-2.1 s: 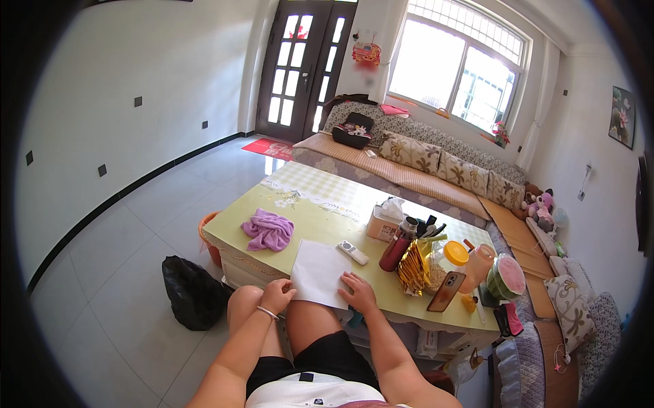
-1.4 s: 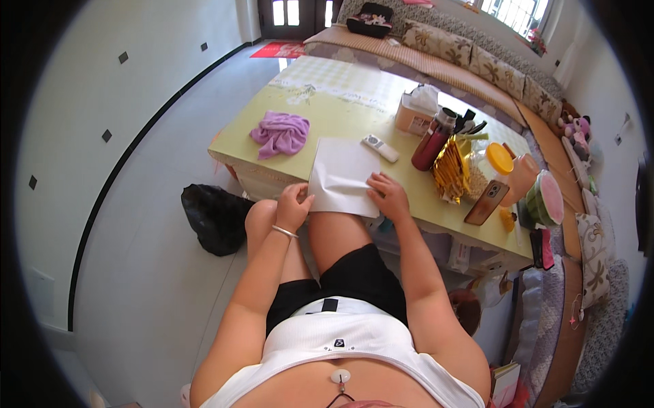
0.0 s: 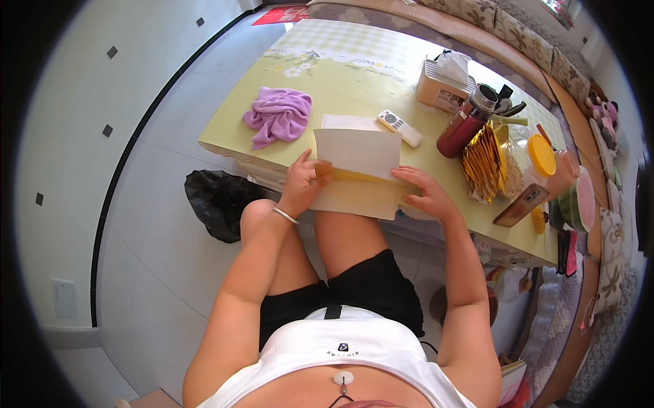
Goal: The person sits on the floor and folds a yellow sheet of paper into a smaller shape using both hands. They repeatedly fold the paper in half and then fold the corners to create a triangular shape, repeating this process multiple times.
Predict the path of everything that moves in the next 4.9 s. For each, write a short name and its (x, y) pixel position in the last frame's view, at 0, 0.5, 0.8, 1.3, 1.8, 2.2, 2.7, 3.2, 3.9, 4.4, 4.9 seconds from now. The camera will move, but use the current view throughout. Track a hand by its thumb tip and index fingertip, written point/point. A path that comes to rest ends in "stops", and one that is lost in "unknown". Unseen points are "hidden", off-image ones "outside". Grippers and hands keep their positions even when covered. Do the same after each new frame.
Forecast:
gold foil paper sheet with white back: (358, 169) (357, 163) (356, 165) (357, 165) (356, 163) (354, 167) (353, 164) (355, 163) (358, 155) (355, 163) (359, 161)
left hand: (329, 176)/(330, 172) (321, 175)/(315, 179) (321, 177)/(315, 180) (321, 174)/(317, 164) (337, 179)/(345, 167) (325, 183)/(319, 164) (339, 205)/(327, 169) (324, 158)/(319, 141) (322, 146)/(322, 145) stops
right hand: (405, 193)/(395, 178) (392, 172)/(401, 177) (395, 174)/(402, 177) (396, 175)/(402, 175) (366, 178)/(364, 157) (373, 196)/(384, 161) (379, 190)/(394, 159) (385, 165)/(392, 150) (394, 153)/(392, 152) (393, 159)/(392, 164) (395, 154)/(395, 159)

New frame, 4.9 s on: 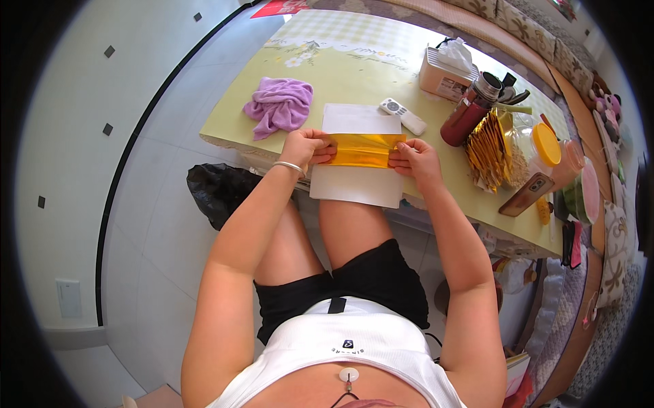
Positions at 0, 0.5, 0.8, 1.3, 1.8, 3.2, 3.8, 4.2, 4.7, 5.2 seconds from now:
gold foil paper sheet with white back: (363, 150) (361, 154) (363, 161) (364, 163) (365, 165) (364, 168) (379, 164) (381, 164) (388, 156) (368, 157)
left hand: (328, 138)/(328, 136) (330, 145)/(327, 149) (332, 158)/(321, 158) (333, 169)/(323, 166) (331, 172)/(331, 157) (308, 184)/(334, 169) (369, 176)/(365, 171) (366, 164)/(371, 163) (375, 184)/(379, 168) (351, 168)/(348, 166)
right hand: (399, 142)/(399, 147) (398, 147)/(400, 152) (399, 157)/(403, 162) (403, 163)/(405, 166) (404, 167)/(409, 168) (398, 184)/(400, 162) (404, 172)/(401, 166) (401, 180)/(402, 147) (393, 188)/(393, 184) (395, 160)/(397, 160)

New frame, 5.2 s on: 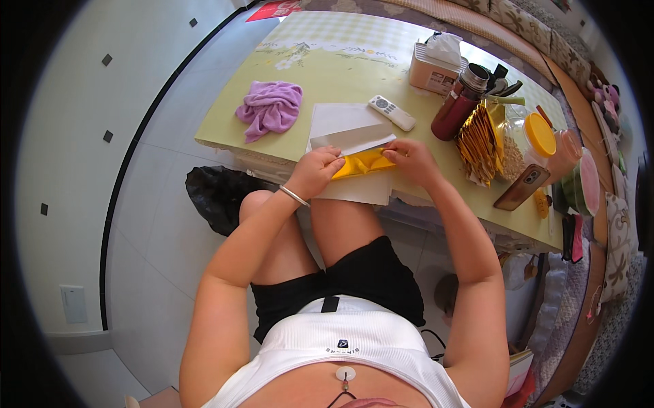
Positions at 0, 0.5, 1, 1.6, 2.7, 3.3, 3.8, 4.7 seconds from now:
gold foil paper sheet with white back: (358, 155) (352, 155) (355, 153) (355, 149) (347, 138) (350, 138) (346, 137) (351, 153)
left hand: (341, 167)/(338, 165) (329, 161)/(320, 160) (368, 192)/(354, 154) (368, 201)/(359, 155) (353, 163)/(352, 161) (357, 157)/(348, 160) (355, 155)/(347, 160) (329, 171)/(336, 164)
right hand: (385, 157)/(388, 157) (378, 148)/(385, 148) (380, 146)/(387, 146) (362, 172)/(364, 142) (376, 167)/(379, 165) (376, 153)/(383, 147) (349, 189)/(364, 152) (363, 173)/(367, 168)

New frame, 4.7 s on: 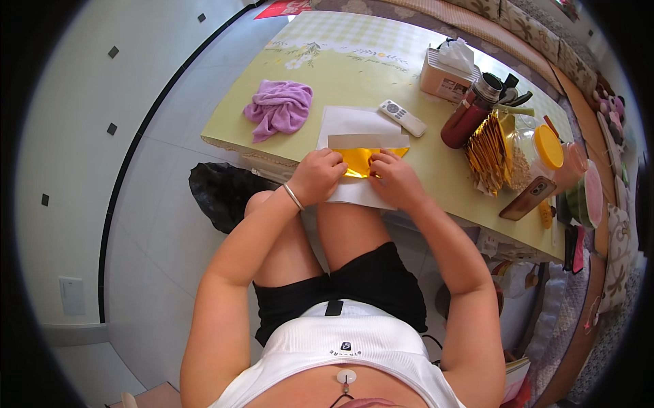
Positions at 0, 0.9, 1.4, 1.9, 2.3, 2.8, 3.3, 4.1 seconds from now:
gold foil paper sheet with white back: (360, 157) (359, 160) (359, 160) (357, 160) (367, 164) (369, 168) (369, 167) (367, 162)
left hand: (337, 175)/(344, 168) (343, 161)/(335, 159) (343, 159)/(336, 158) (347, 166)/(340, 166) (347, 158)/(346, 136) (351, 173)/(354, 156) (346, 172)/(341, 170) (345, 169)/(345, 160)
right hand: (371, 177)/(375, 173) (364, 176)/(365, 164) (365, 176)/(359, 156) (366, 172)/(361, 152) (389, 152)/(381, 125) (382, 175)/(377, 154) (395, 175)/(391, 153) (393, 167)/(392, 152)

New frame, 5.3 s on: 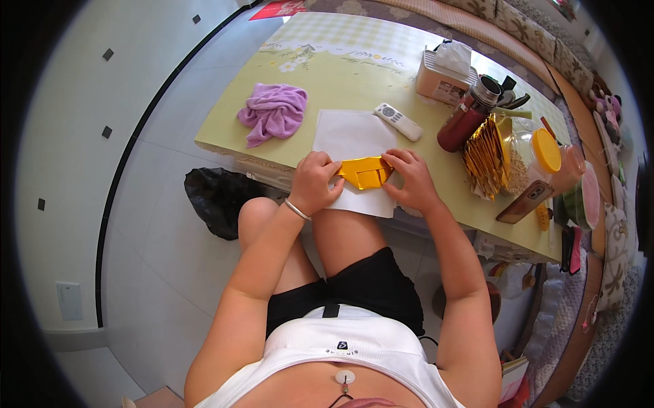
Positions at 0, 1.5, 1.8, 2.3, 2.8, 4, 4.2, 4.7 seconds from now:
left hand: (340, 179)/(339, 167) (333, 173)/(336, 164) (328, 163)/(327, 161) (326, 168)/(327, 163) (325, 168)/(329, 164) (333, 171)/(331, 161) (332, 172)/(329, 166) (332, 172)/(329, 169)
right hand: (388, 183)/(386, 157) (392, 172)/(391, 160) (399, 165)/(402, 158) (398, 167)/(404, 161) (397, 169)/(401, 165) (398, 168)/(397, 155) (397, 169)/(395, 154) (396, 168)/(396, 165)

